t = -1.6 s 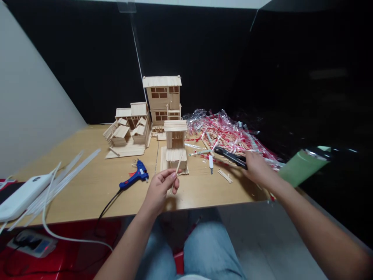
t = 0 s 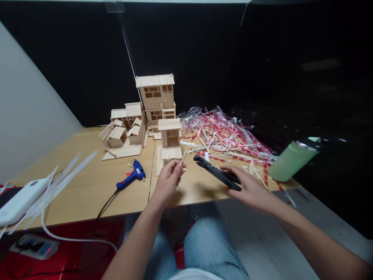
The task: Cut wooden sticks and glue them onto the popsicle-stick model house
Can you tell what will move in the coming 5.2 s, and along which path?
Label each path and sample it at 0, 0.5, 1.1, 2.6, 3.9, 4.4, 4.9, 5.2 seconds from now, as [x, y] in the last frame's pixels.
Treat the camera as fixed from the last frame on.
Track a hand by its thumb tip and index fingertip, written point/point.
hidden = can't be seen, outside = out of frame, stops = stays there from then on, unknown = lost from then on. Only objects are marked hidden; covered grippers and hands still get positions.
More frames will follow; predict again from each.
black cutting pliers: [216, 172] [209, 172] [213, 175] [229, 157] stops
white utility knife: [207, 156] [207, 156] [207, 156] [207, 156] [207, 156] [203, 160] [176, 185] [166, 180]
thin wooden stick: [184, 158] [194, 166] [199, 167] [189, 212] [177, 207] [166, 209] [159, 192] [155, 183]
left hand: [186, 162]/[185, 168] [192, 170]/[195, 170] [198, 170]/[199, 178] [187, 220]/[192, 225] [178, 209]/[178, 217] [166, 209]/[168, 217] [158, 191]/[163, 198] [156, 181]/[160, 189]
right hand: [227, 189]/[219, 169] [212, 191]/[211, 190] [211, 188]/[221, 198] [188, 215]/[190, 219] [218, 171]/[217, 167] [203, 161]/[206, 163] [175, 189]/[170, 190] [166, 183]/[164, 187]

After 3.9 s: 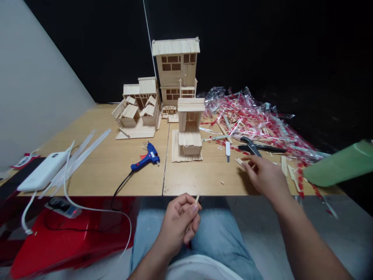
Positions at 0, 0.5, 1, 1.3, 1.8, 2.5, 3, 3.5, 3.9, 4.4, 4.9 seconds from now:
white utility knife: [228, 149] [224, 149] [195, 175] [185, 167] [192, 160] [224, 150] [236, 141] [236, 143] [236, 142] [229, 148] [231, 147]
thin wooden stick: [197, 199] [183, 199] [178, 181] [174, 172] [183, 164] [215, 149] hidden hidden hidden hidden hidden
left hand: [200, 203]/[197, 209] [185, 200]/[186, 207] [177, 181]/[181, 187] [176, 170]/[179, 178] [187, 159]/[186, 170] [217, 149]/[215, 158] [201, 126]/[202, 130] [196, 120]/[197, 118] stops
right hand: [242, 164]/[241, 159] [224, 151]/[227, 153] [196, 180]/[189, 180] [187, 173]/[183, 176] [194, 165]/[192, 170] [229, 152]/[228, 159] [234, 144]/[234, 148] [234, 147]/[231, 148] [234, 147]/[231, 149] [233, 148]/[235, 142] [253, 159]/[254, 139]

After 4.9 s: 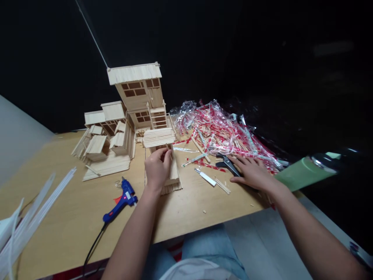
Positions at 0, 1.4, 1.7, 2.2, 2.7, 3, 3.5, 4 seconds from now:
black cutting pliers: [231, 166] [216, 174] [216, 173] [218, 168] [227, 162] [226, 162] [226, 161] [229, 161]
left hand: [170, 152]/[171, 151] [205, 169]/[206, 176] [205, 170]/[207, 175] [203, 166]/[205, 167] [170, 152]/[171, 150] stops
right hand: [231, 176]/[229, 156] [217, 186]/[213, 186] [217, 185]/[213, 185] [216, 176]/[221, 185] [222, 169]/[223, 173] [220, 169]/[221, 173] [220, 169]/[221, 172] [224, 168]/[225, 170]

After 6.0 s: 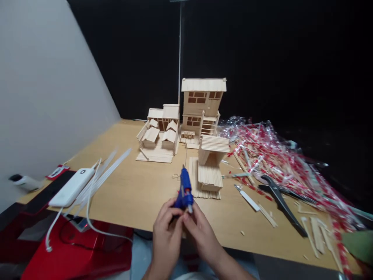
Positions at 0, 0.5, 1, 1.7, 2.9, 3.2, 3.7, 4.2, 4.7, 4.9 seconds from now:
blue hot glue gun: [186, 191] [262, 203] [287, 204] [281, 206] [278, 203] [275, 203] [276, 203] [278, 203] [271, 195] [270, 197]
thin wooden stick: hidden [218, 220] [231, 179] [234, 180] [229, 173] [228, 173] [225, 167] [222, 165] [222, 156] [220, 156]
left hand: [181, 215]/[185, 214] [217, 217]/[219, 221] [237, 183]/[233, 183] [238, 184]/[237, 184] [232, 176]/[231, 174] [230, 175]/[230, 174] [229, 171]/[226, 172] [226, 167]/[223, 167] [223, 159]/[223, 158] [222, 158]/[221, 156]
right hand: [183, 215]/[180, 196] [245, 207]/[240, 202] [275, 207]/[258, 214] [266, 207]/[253, 217] [267, 206]/[255, 218] [263, 206]/[252, 217] [264, 205]/[252, 219] [265, 205]/[254, 220] [262, 195]/[249, 206] [261, 199]/[248, 209]

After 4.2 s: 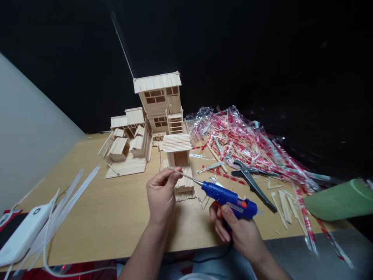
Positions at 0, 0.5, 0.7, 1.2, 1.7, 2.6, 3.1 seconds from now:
blue hot glue gun: [229, 201] [230, 188] [231, 190] stops
thin wooden stick: [176, 171] [183, 158] [184, 157] hidden hidden hidden hidden
left hand: [178, 173]/[178, 173] [184, 161]/[184, 160] [185, 159]/[185, 157] [187, 159]/[188, 157] [187, 158]/[187, 157] [187, 159]/[187, 158] [187, 161]/[188, 162]
right hand: [221, 204]/[217, 220] [226, 189]/[218, 202] [226, 192]/[218, 205] stops

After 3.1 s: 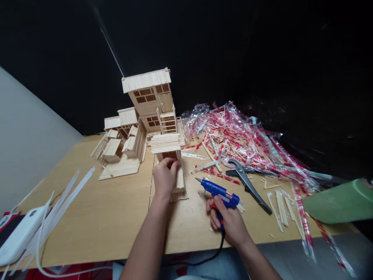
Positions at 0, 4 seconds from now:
blue hot glue gun: [220, 194] [154, 219]
left hand: [178, 162]/[179, 163] [101, 238]/[107, 233]
right hand: [214, 196]/[208, 209] [140, 229]/[133, 229]

